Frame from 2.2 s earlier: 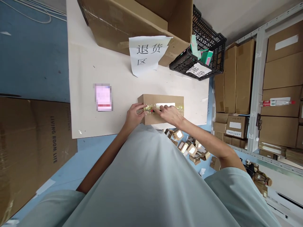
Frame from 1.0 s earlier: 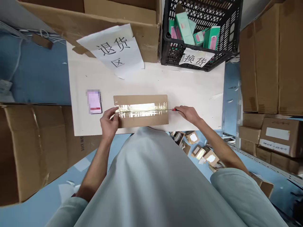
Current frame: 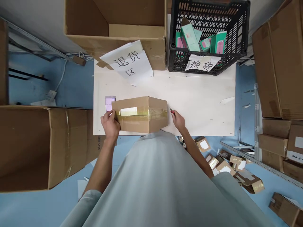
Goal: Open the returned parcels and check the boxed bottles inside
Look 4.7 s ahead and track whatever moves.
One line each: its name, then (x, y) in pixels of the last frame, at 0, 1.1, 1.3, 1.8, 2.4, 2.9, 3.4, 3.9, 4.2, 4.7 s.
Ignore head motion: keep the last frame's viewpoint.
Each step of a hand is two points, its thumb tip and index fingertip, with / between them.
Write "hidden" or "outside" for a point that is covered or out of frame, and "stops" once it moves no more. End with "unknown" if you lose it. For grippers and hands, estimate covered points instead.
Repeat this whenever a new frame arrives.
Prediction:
red and black utility knife: (172, 112) (167, 114) (153, 120) (129, 124) (126, 124) (126, 127) (128, 125) (128, 127) (129, 125) (124, 128)
left hand: (117, 117)/(119, 110) (126, 105)/(128, 95) (129, 105)/(133, 99) (129, 106)/(134, 100) (127, 106)/(133, 100) (128, 108)/(133, 101) (130, 106)/(134, 99) stops
right hand: (172, 114)/(170, 113) (164, 118)/(169, 106) (149, 125)/(154, 112) (127, 129)/(133, 116) (124, 131)/(131, 118) (125, 137)/(131, 122) (129, 141)/(134, 124) (130, 138)/(134, 124) (129, 134)/(134, 120) (130, 141)/(131, 124)

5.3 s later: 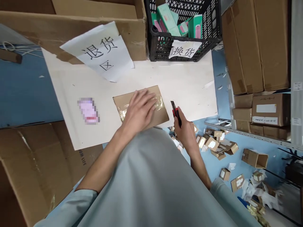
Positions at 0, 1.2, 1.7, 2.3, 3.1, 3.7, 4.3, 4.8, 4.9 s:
taped cardboard parcel: (141, 108) (141, 110) (139, 112) (116, 120) (147, 113) (145, 113) (147, 112) (150, 112) (150, 112)
red and black utility knife: (176, 113) (168, 110) (168, 121) (158, 112) (158, 110) (133, 118) (142, 115) (183, 105) (181, 106)
left hand: (154, 108)/(158, 100) (158, 109)/(163, 103) (153, 111)/(159, 103) (101, 134)/(93, 119) (127, 122)/(126, 114) (128, 121)/(127, 113) (128, 121)/(126, 113) (130, 119)/(125, 113) (130, 119)/(125, 113)
right hand: (177, 118)/(178, 107) (170, 123)/(169, 105) (173, 131)/(171, 117) (155, 109)/(157, 113) (160, 115)/(158, 107) (142, 117)/(135, 114) (152, 113)/(146, 112) (186, 106)/(183, 104) (183, 107)/(181, 105)

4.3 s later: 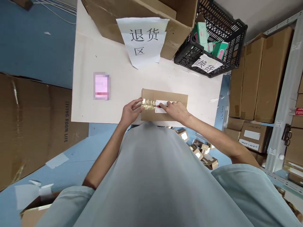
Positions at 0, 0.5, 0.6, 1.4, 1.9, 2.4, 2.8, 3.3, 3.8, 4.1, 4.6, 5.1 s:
taped cardboard parcel: (164, 105) (164, 106) (164, 107) (152, 104) (169, 102) (170, 102) (169, 100) (169, 101) (170, 101) stops
red and black utility knife: (159, 106) (192, 110) (190, 110) (181, 110) (192, 106) (174, 110) (158, 113) (155, 110) (160, 116) (169, 115) (170, 108) (169, 113)
left hand: (146, 107)/(143, 100) (147, 107)/(142, 100) (147, 106)/(142, 100) (123, 104)/(123, 97) (150, 108)/(151, 103) (160, 93)/(160, 84) (158, 94)/(160, 88) (157, 94)/(160, 88) (157, 91)/(157, 84) (154, 115)/(150, 103) (161, 123)/(157, 103) (159, 125)/(155, 105)
right hand: (169, 107)/(162, 104) (195, 112)/(192, 109) (192, 111)/(189, 109) (181, 111)/(177, 109) (192, 106)/(191, 101) (173, 114)/(174, 106) (158, 118)/(160, 107) (156, 122)/(158, 109) (161, 127)/(162, 114) (169, 119)/(171, 109) (171, 113)/(171, 101) (169, 118)/(170, 107)

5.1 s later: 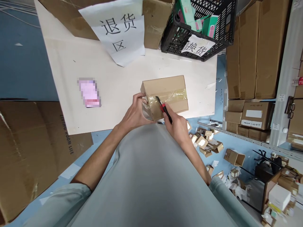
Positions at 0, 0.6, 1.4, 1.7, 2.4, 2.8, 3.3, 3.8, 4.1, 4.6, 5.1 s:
taped cardboard parcel: (165, 98) (163, 97) (168, 94) (172, 93) (169, 97) (176, 91) (172, 91) (167, 94) (166, 94) (167, 95) (176, 96)
red and black utility knife: (164, 110) (155, 114) (196, 96) (200, 97) (194, 104) (195, 104) (196, 105) (189, 105) (190, 102) (193, 106) (191, 105)
left hand: (157, 123)/(148, 103) (157, 120)/(149, 103) (157, 117)/(147, 87) (158, 110)/(151, 81) (164, 99)/(153, 85) (178, 101)/(178, 85) (189, 99)/(189, 94) (186, 102)/(188, 98) (186, 102)/(188, 99) (187, 102)/(188, 99) (168, 90)/(166, 78)
right hand: (165, 115)/(164, 103) (161, 130)/(160, 112) (194, 98)/(197, 93) (197, 99)/(194, 95) (191, 107)/(188, 101) (192, 109)/(190, 102) (193, 109)/(192, 101) (188, 115)/(190, 105) (188, 116)/(192, 104) (189, 116)/(196, 105) (188, 109)/(193, 105)

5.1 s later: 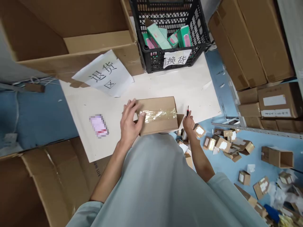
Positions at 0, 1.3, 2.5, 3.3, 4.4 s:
taped cardboard parcel: (156, 115) (170, 111) (144, 120) (142, 113) (141, 113)
green box with pink bottle picture: hidden (167, 114) (145, 117) stops
left hand: (145, 113)/(142, 103) (142, 117)/(143, 116) (129, 141)/(115, 129) (137, 135)/(137, 121) (121, 120)/(114, 112)
right hand: (187, 117)/(191, 111) (192, 104)/(192, 98) (158, 107)/(157, 97) (150, 100)/(147, 97) (158, 127)/(168, 105)

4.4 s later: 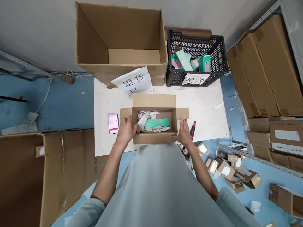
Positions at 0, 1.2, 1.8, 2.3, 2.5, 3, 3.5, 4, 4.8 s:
taped cardboard parcel: (154, 120) (153, 121) (147, 126) (147, 126) (147, 125) (159, 125) stops
green box with pink bottle picture: (157, 124) (161, 114) (162, 121) (179, 128) (185, 126) (201, 116) (204, 115) (202, 118) (199, 116)
left hand: (137, 123)/(133, 115) (160, 120)/(159, 109) (163, 122)/(161, 111) (169, 118)/(173, 112) (179, 117)/(181, 113) (204, 112)/(194, 103) (208, 110)/(196, 102) (202, 111)/(195, 103) (206, 116)/(188, 98)
right hand: (168, 136)/(181, 118) (169, 134)/(179, 120) (158, 138)/(175, 124) (178, 145)/(183, 131) (193, 141)/(187, 135) (210, 129)/(203, 121) (201, 129)/(207, 118) (208, 128)/(204, 127) (197, 131)/(203, 117)

